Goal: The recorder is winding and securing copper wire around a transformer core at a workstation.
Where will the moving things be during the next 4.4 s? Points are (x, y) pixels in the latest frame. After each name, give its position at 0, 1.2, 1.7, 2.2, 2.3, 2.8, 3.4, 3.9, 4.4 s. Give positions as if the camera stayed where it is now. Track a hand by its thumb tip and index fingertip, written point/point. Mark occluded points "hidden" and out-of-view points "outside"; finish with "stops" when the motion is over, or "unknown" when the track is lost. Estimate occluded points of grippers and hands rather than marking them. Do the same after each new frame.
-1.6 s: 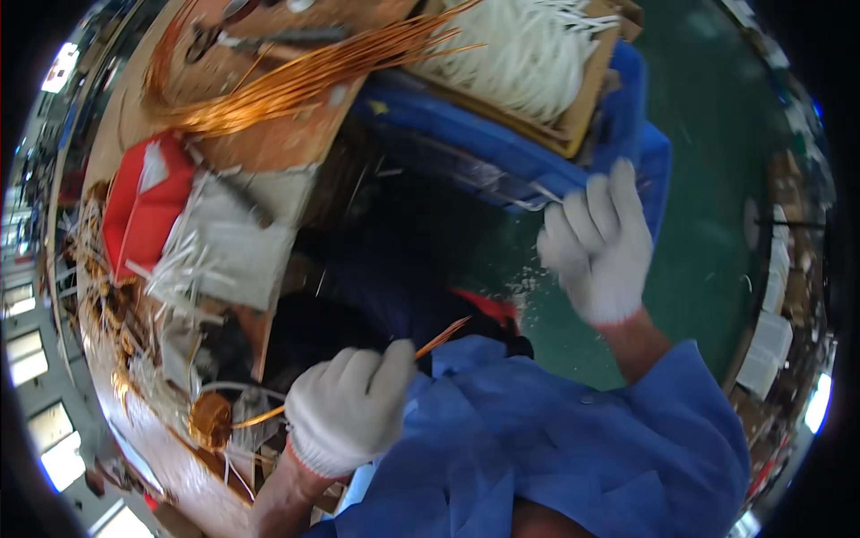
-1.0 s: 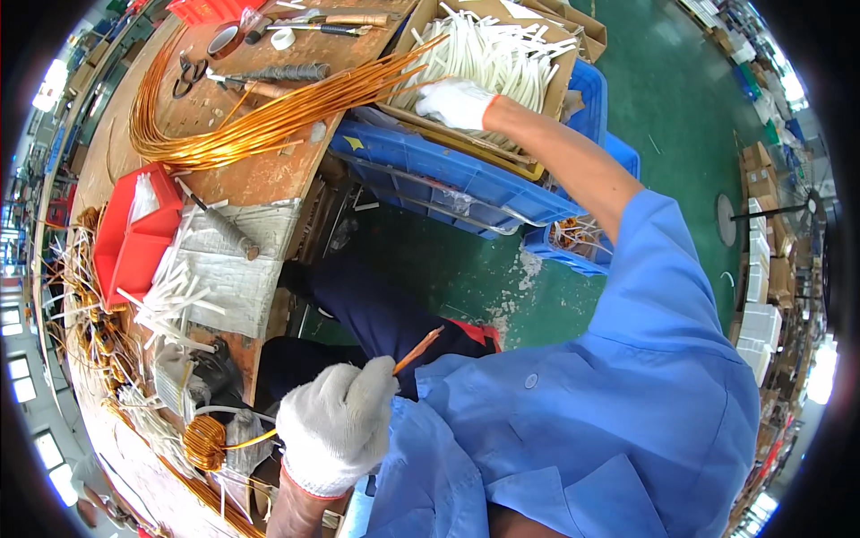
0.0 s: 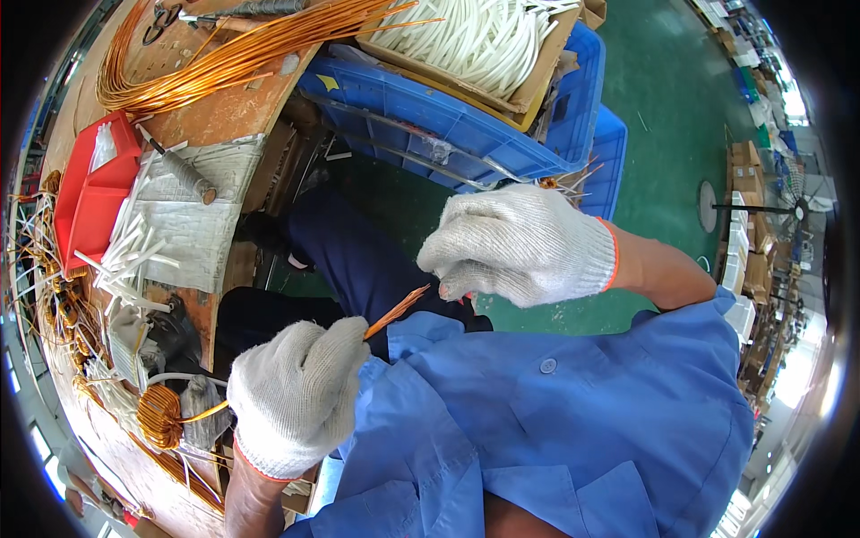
long white insulating sleeve: (500, 169) (416, 300) (522, 216) (514, 212) (506, 209) (482, 207) (459, 259) (378, 308) (231, 423)
left hand: (345, 358)/(356, 327) (352, 360)/(359, 332) (356, 352)/(358, 332) (354, 346)/(354, 321) (355, 348)/(355, 321) (360, 355)/(361, 336) (285, 388)/(290, 371) (256, 415)/(254, 395) (113, 417)/(148, 365)
right hand: (456, 298)/(434, 267) (412, 332)/(378, 285) (411, 319)/(378, 274) (392, 318)/(420, 291) (392, 324)/(411, 298) (407, 336)/(422, 301) (371, 360)/(380, 339) (292, 405)/(298, 388) (258, 432)/(266, 420)

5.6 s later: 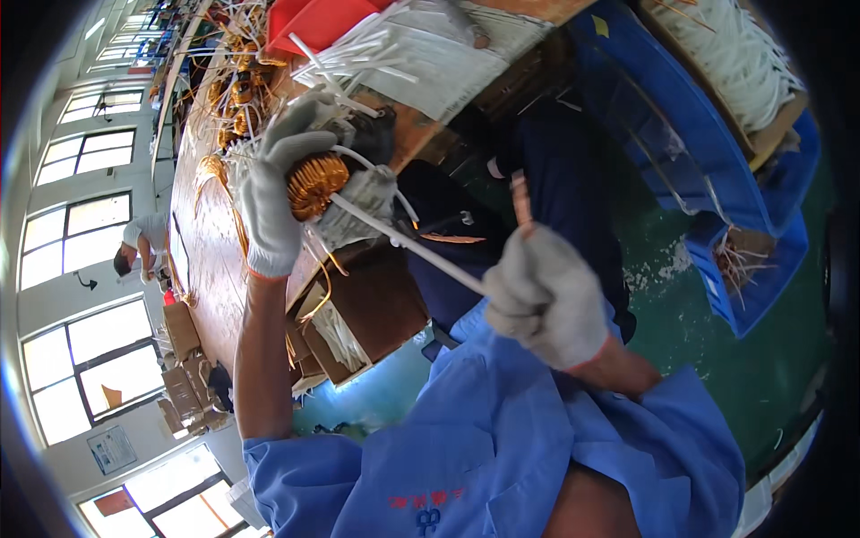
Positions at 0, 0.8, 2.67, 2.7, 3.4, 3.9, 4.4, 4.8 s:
copper-wound toroidal coil: (316, 186) (332, 177) (329, 168) (332, 168) (336, 196) stops
long white insulating sleeve: (430, 256) (408, 84) (404, 164) (406, 170) (419, 168) stops
white zip tie: hidden hidden (296, 228) (290, 237) (335, 111) (337, 120) (343, 109) (339, 116)
left hand: (262, 155)/(324, 132) (362, 186)/(316, 113) (342, 162)/(352, 102) (341, 161)/(355, 107) (359, 138)/(358, 136) (359, 135)/(359, 133) (355, 137)/(360, 145) (355, 136)/(365, 129)
right hand: (550, 219)/(538, 281) (424, 174)/(417, 164) (368, 135)/(363, 123) (365, 137)/(361, 121) (369, 79)/(375, 63) (366, 135)/(367, 121) (391, 123)/(386, 109) (371, 128)/(361, 110)

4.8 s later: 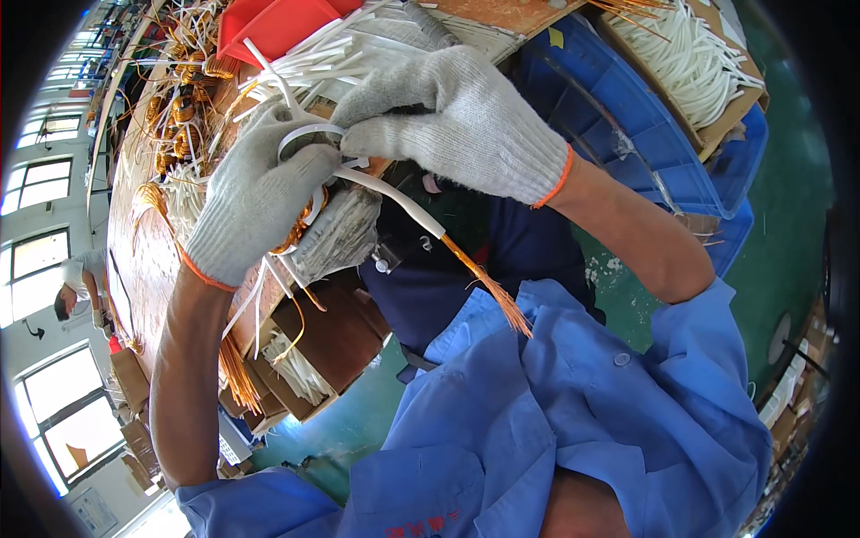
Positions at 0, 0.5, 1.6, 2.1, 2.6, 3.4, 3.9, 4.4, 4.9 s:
copper-wound toroidal coil: (298, 222) (291, 233) (285, 205) (290, 198) (296, 203) hidden hidden (355, 193) (583, 238)
long white insulating sleeve: (392, 194) (392, 203) (349, 157) (324, 193) (370, 244) (395, 196) hidden hidden hidden
white zip tie: (309, 129) (329, 148) (324, 170) (332, 174) (328, 171) (429, 119) hidden hidden hidden
metal vise handle: hidden hidden hidden hidden hidden (409, 269) (428, 265) (456, 259) (499, 251)
left hand: (326, 153)/(330, 146) (348, 163)/(335, 164) (349, 69)/(359, 68) (331, 206)/(302, 165) (335, 202)/(302, 171) (371, 197)/(323, 65) (123, 238)/(132, 197) unknown
right hand: (353, 143)/(338, 122) (362, 186)/(355, 185) (436, 105)/(383, 123) (366, 274)/(348, 270) (348, 139)/(348, 165) (414, 221)/(428, 252) (297, 395)/(263, 281) (462, 301)/(453, 251) (565, 276)/(611, 218)

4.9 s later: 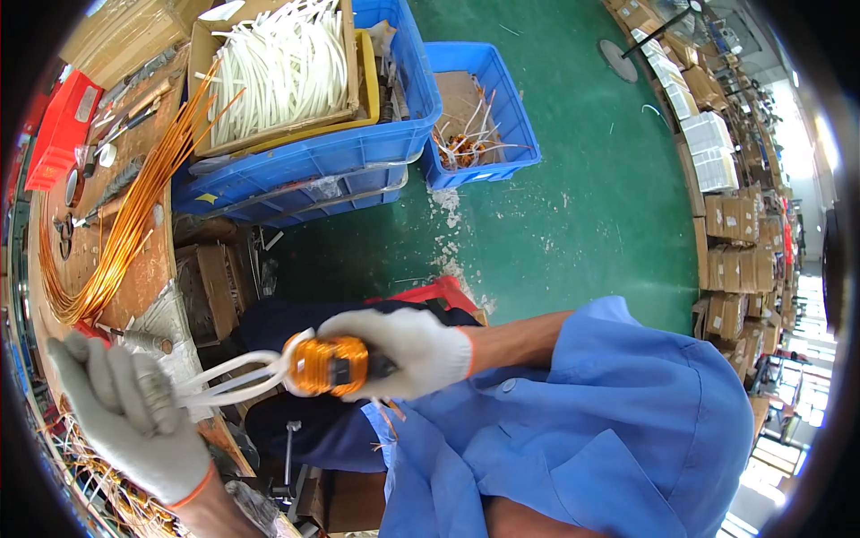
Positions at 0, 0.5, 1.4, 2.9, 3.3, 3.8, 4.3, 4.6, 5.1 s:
copper-wound toroidal coil: (327, 366) (506, 118) hidden hidden hidden hidden hidden hidden hidden
copper-wound toroidal coil with black feet: hidden (129, 513) (134, 519) (219, 524) (216, 529) stops
metal vise handle: (290, 457) hidden hidden (309, 512) (296, 500) (301, 458) (292, 466) (282, 492) outside
left hand: (65, 354)/(86, 327) (119, 512)/(120, 513) (146, 512)/(121, 509) (235, 511)/(214, 504) (230, 513)/(208, 507) (232, 513)/(208, 505) outside/(247, 525) outside outside
right hand: (352, 394)/(323, 327) (495, 128)/(496, 132) (236, 374)/(238, 373) outside (333, 499)/(299, 498) (341, 482)/(315, 474) (350, 532)/(337, 516) outside outside

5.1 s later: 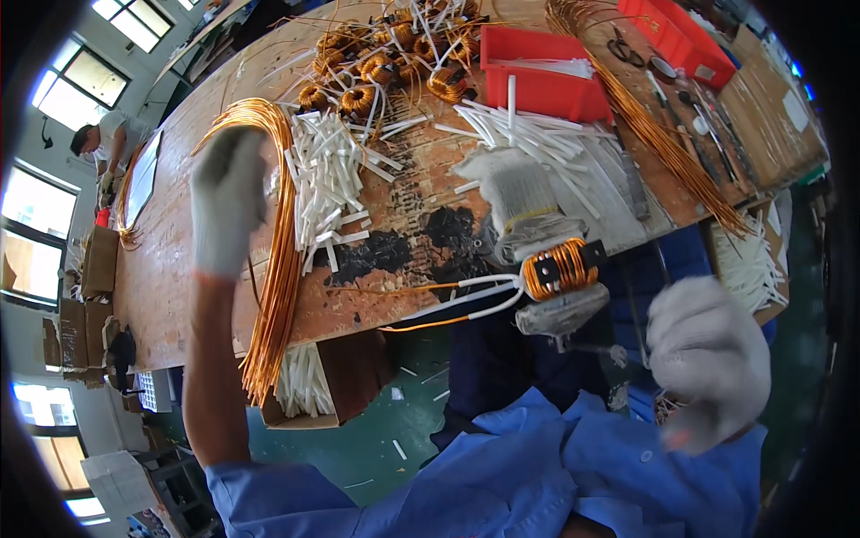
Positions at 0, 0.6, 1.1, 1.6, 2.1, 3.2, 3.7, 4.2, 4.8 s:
length of copper wire strands: (251, 276) (514, 408) (567, 414) (555, 348) (551, 391) (536, 417) (542, 394) (517, 350) (554, 293)
short white insulating sleeve: hidden hidden hidden (457, 340) (504, 391) (493, 419) (522, 392) (548, 364) (588, 331)
left hand: (257, 138)/(267, 139) (455, 402)/(460, 399) (324, 201)/(332, 200) (490, 338)/(492, 317) (520, 397)/(532, 357) (510, 430)/(513, 396) (492, 380)/(518, 332) (600, 394)/(647, 354) (541, 426)/(579, 424)
right hand: (679, 450)/(672, 360) (530, 411)/(520, 398) (590, 411)/(585, 398) (582, 367)/(579, 343) (584, 402)/(580, 383) (589, 415)/(585, 409) (583, 406)/(581, 389) (620, 415)/(611, 407) (613, 373)/(616, 369)

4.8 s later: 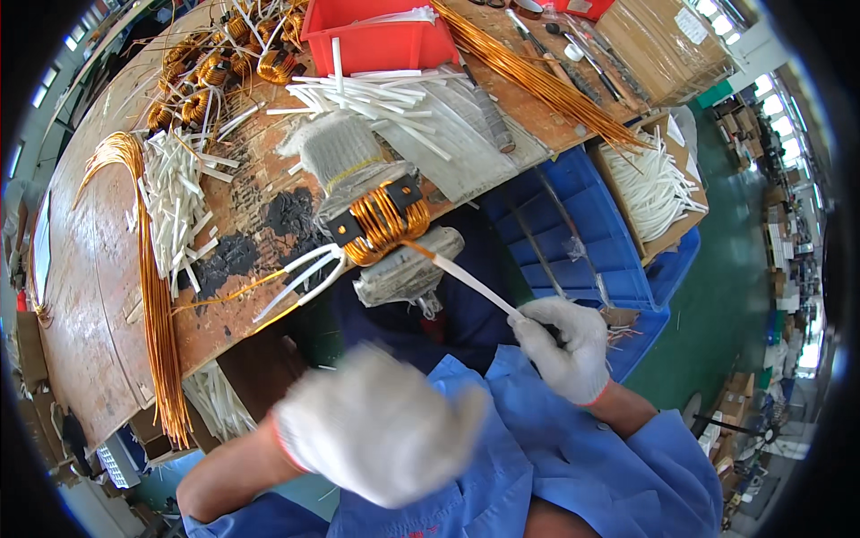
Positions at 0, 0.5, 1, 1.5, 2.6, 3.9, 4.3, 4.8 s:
length of copper wire strands: (423, 250) (387, 294) (339, 353) (408, 266) (341, 186) (345, 166) (360, 164) (356, 92)
short white insulating sleeve: (474, 285) (366, 229) (340, 269) (336, 213) hidden (362, 181) (362, 181) hidden
awl with wrapped grey handle: (492, 117) (492, 117) (492, 117) (492, 117) hidden (454, 320) (462, 313) (497, 390)
left hand: (428, 406)/(468, 399) (302, 223)/(319, 205) (336, 285)/(323, 271) (327, 258)/(309, 240) (341, 229)/(365, 209) (331, 21)/(345, 32) (376, 17)/(377, 33) (199, 188)/(229, 111)
right hand: (515, 327)/(517, 322) (440, 278)/(434, 267) (426, 271)/(421, 267) (423, 274)/(439, 268) (359, 148)/(375, 154) (439, 315)/(428, 295) (452, 323)/(448, 277) (501, 411)/(480, 394)

